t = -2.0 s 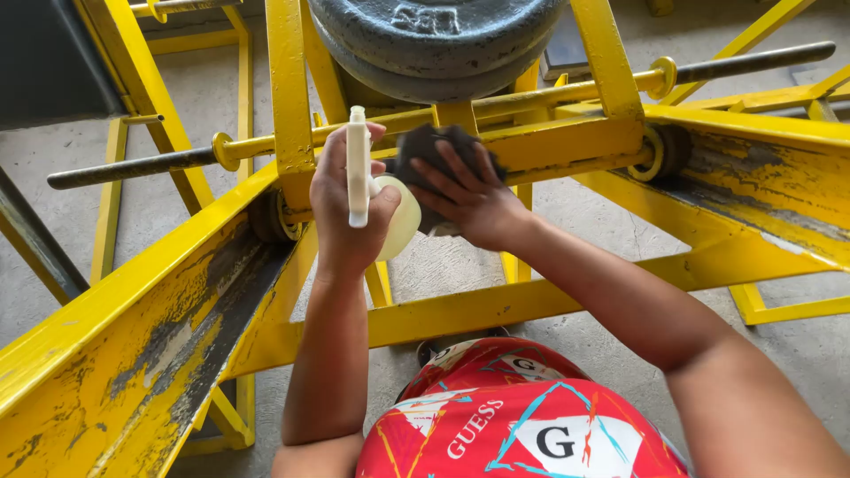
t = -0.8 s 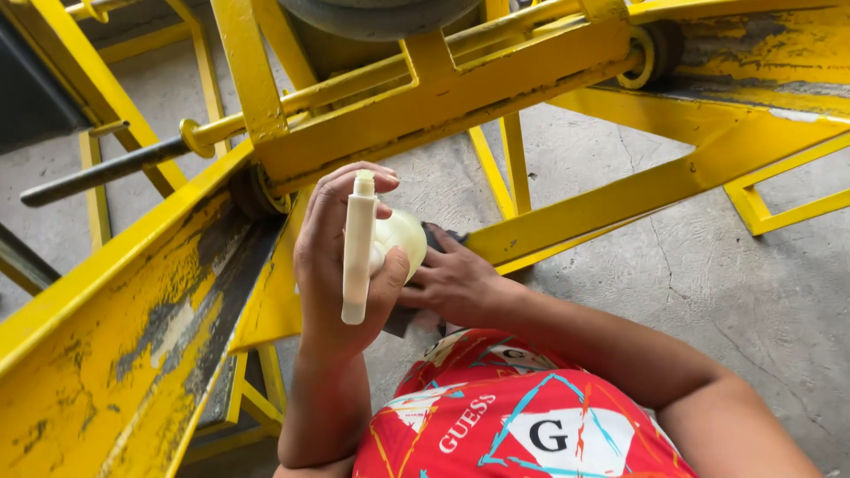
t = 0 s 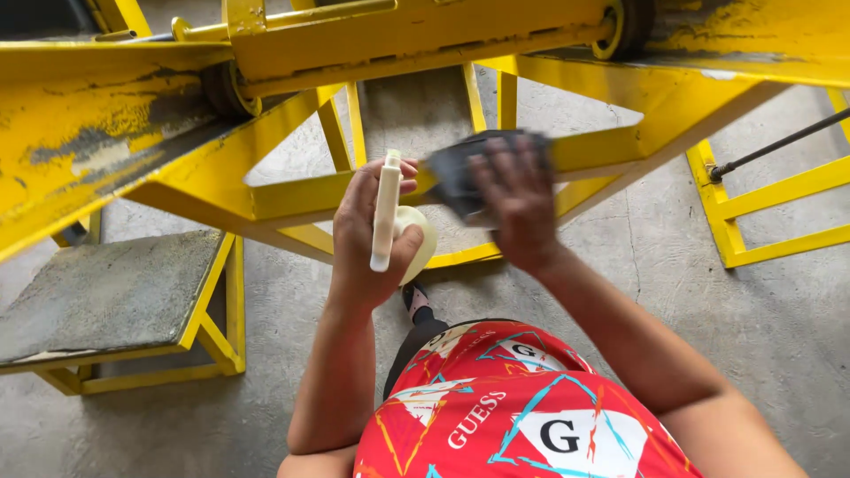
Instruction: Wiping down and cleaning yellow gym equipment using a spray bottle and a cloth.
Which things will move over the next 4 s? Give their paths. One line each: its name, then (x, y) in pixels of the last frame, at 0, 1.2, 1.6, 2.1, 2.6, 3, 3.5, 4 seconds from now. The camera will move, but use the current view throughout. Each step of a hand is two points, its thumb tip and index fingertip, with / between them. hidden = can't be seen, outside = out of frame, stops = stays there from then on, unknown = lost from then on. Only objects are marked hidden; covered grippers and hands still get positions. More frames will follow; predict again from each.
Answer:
pale yellow spray bottle: (398, 226) (335, 279) (285, 285) (265, 287) (361, 280) (430, 273) (478, 304) (527, 369)
dark grey cleaning cloth: (481, 173) (454, 170) (386, 177) (312, 200) (476, 173) (481, 180) (555, 182) (593, 282)
left hand: (415, 226)/(407, 169) (348, 273)/(340, 225) (298, 286)/(294, 236) (279, 284)/(274, 235) (374, 280)/(372, 233) (444, 270)/(441, 226) (492, 300)/(487, 256) (545, 367)/(549, 336)
right hand: (490, 199)/(479, 157) (479, 141)/(513, 101) (359, 211)/(385, 150) (329, 231)/(301, 223) (458, 186)/(465, 155) (481, 190)/(463, 165) (550, 216)/(558, 180) (650, 285)/(599, 257)

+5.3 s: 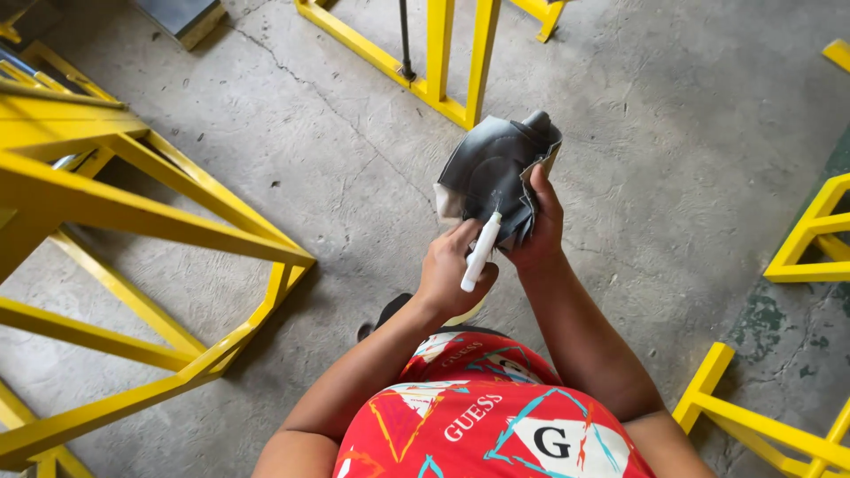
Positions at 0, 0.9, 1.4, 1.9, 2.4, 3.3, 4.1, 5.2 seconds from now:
pale yellow spray bottle: (473, 272) (573, 3) outside outside outside outside outside outside
dark grey cleaning cloth: (497, 175) outside outside outside outside outside outside outside
left hand: (484, 266)/(486, 234) outside outside outside outside outside outside outside
right hand: (546, 167)/(497, 150) outside outside outside outside outside outside outside

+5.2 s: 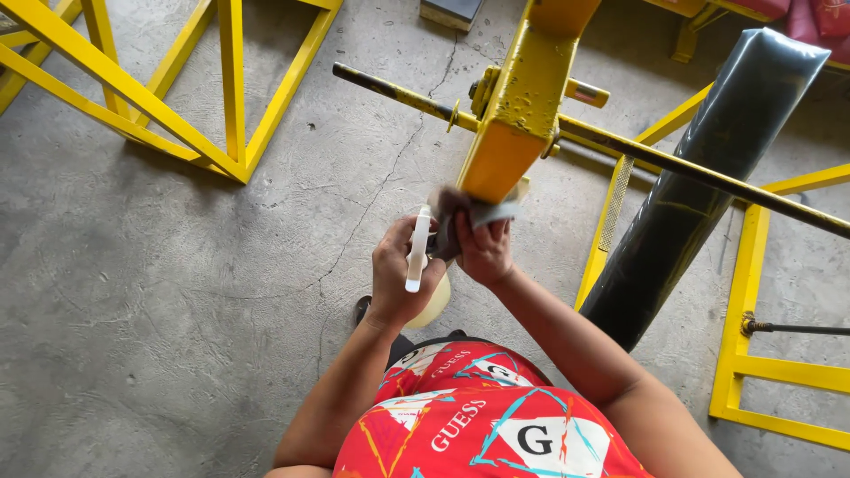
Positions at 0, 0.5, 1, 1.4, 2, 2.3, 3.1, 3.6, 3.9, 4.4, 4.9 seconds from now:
pale yellow spray bottle: (422, 272) (395, 232) (374, 191) (379, 193) (374, 194) (387, 206) (408, 207) (411, 163) (417, 112) (411, 85) (397, 74)
dark grey cleaning cloth: (471, 215) (523, 134) (502, 143) (462, 203) (476, 143) (447, 226) (492, 239) (482, 252) (558, 173) (506, 121) (491, 71)
left hand: (437, 261)/(431, 225) (411, 223)/(418, 191) (384, 189)/(406, 164) (393, 194)/(417, 170) (388, 187)/(405, 163) (397, 201)/(420, 178) (420, 206)/(441, 181) (421, 162)/(455, 147) (427, 116)/(464, 111) (423, 100)/(463, 88) (413, 89)/(463, 69)
right hand: (455, 234)/(465, 211) (470, 166)/(510, 132) (467, 158)/(482, 114) (446, 205)/(464, 173) (457, 173)/(463, 136) (431, 232)/(433, 212) (485, 238)/(481, 227) (448, 247)/(455, 237) (477, 159)/(498, 147) (470, 135)/(484, 116) (482, 84)/(506, 27)

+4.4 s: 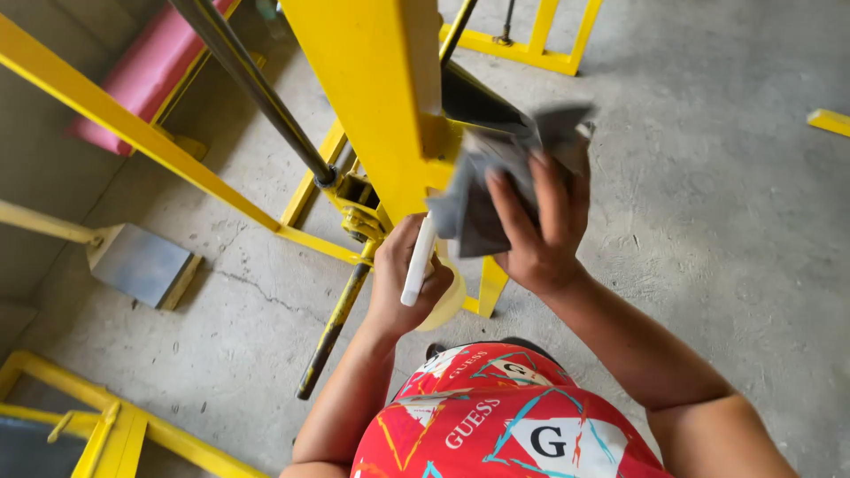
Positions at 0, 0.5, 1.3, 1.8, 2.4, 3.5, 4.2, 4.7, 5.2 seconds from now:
pale yellow spray bottle: (428, 279) (422, 292) (394, 255) (337, 234) (321, 239) (329, 256) (314, 270) (324, 261) (340, 266)
dark grey cleaning cloth: (505, 179) (485, 184) (474, 174) (377, 76) (430, 153) (434, 215) (436, 239) (432, 128) (433, 241)
left hand: (444, 267)/(439, 225) (439, 275)/(437, 220) (413, 230)/(400, 193) (355, 212)/(341, 171) (338, 218)/(336, 184) (343, 250)/(360, 218) (327, 263)/(347, 233) (337, 252)/(351, 220) (352, 255)/(363, 227)
right hand: (499, 217)/(509, 197) (477, 197)/(464, 163) (458, 198)/(434, 167) (368, 109)/(322, 59) (389, 185)/(410, 146) (417, 235)/(412, 210) (416, 252)/(408, 232) (390, 150)/(437, 101) (416, 248)/(430, 229)

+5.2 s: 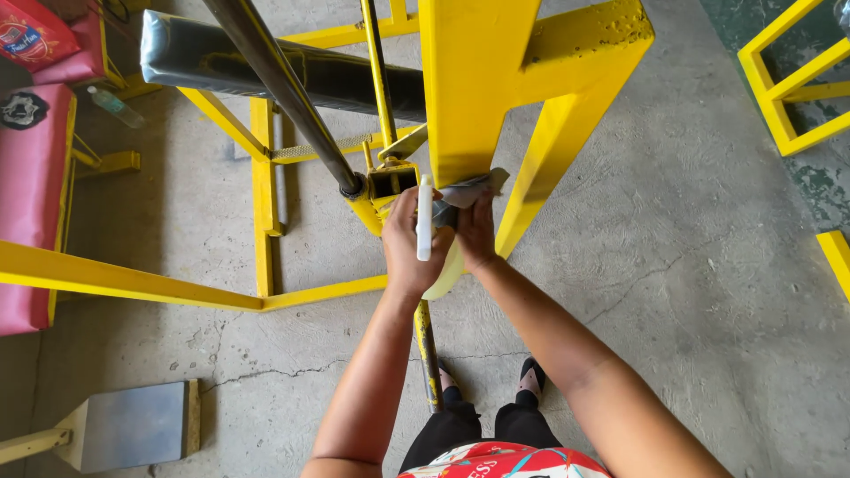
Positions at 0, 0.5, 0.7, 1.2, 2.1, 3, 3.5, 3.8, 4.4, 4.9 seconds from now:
pale yellow spray bottle: (433, 246) (429, 237) (421, 240) (420, 257) (519, 260) (542, 206) (540, 195) (559, 179) (575, 175) (584, 195)
dark grey cleaning cloth: (465, 197) (508, 145) (479, 202) (434, 152) (481, 141) (538, 77) (562, 152) (620, 59) (589, 9) (536, 122)
left hand: (439, 229)/(435, 197) (432, 224)/(425, 188) (423, 223)/(416, 188) (423, 240)/(410, 204) (527, 251)/(501, 217) (557, 204)/(533, 157) (555, 189)/(542, 149) (573, 179)/(561, 130) (579, 171)/(564, 129) (590, 191)/(561, 163)
right hand: (452, 213)/(458, 187) (480, 170)/(492, 146) (461, 211)/(474, 188) (431, 173)/(415, 141) (482, 162)/(462, 137) (547, 98)/(538, 33) (521, 189)/(562, 142) (579, 120)/(608, 70) (600, 85)/(597, 25) (522, 122)/(511, 143)

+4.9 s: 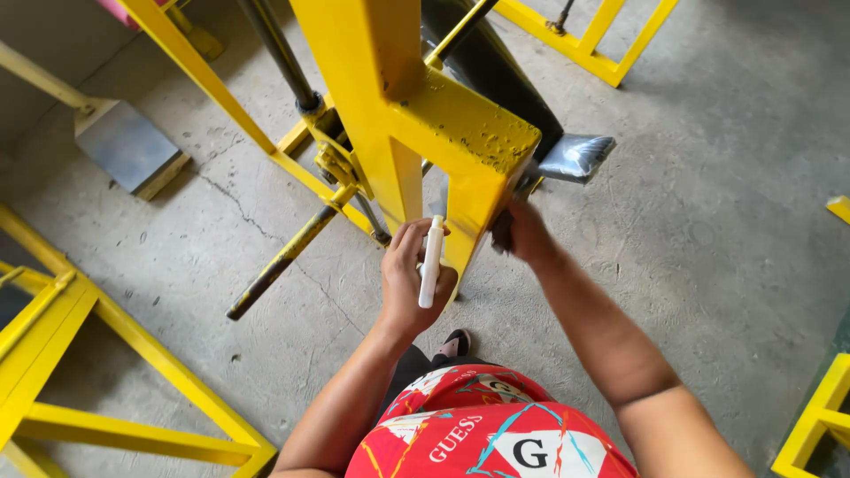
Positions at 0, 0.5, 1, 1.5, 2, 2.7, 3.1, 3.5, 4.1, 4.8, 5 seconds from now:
pale yellow spray bottle: (430, 266) (441, 251) (440, 266) (440, 312) (449, 286) (473, 289) (488, 286) (490, 287) (501, 277) (474, 279) (474, 279)
dark grey cleaning cloth: (518, 199) (507, 203) (509, 167) (455, 207) (474, 249) (464, 238) (461, 183) (469, 236) (470, 219) (459, 219) (466, 234)
left hand: (439, 268)/(439, 226) (454, 255)/(446, 211) (456, 275)/(441, 232) (454, 309)/(437, 272) (462, 278)/(442, 254) (476, 281)/(453, 259) (494, 276)/(464, 257) (499, 284)/(471, 263) (509, 275)/(483, 250) (479, 273)/(456, 257) (476, 274)/(456, 261)
right hand: (507, 188)/(485, 196) (508, 191)/(483, 185) (470, 206)/(489, 162) (452, 219)/(440, 190) (469, 258)/(449, 245) (462, 257)/(453, 235) (451, 224)/(457, 174) (468, 268)/(457, 239) (460, 263)/(454, 236) (466, 243)/(452, 222) (475, 260)/(460, 233)

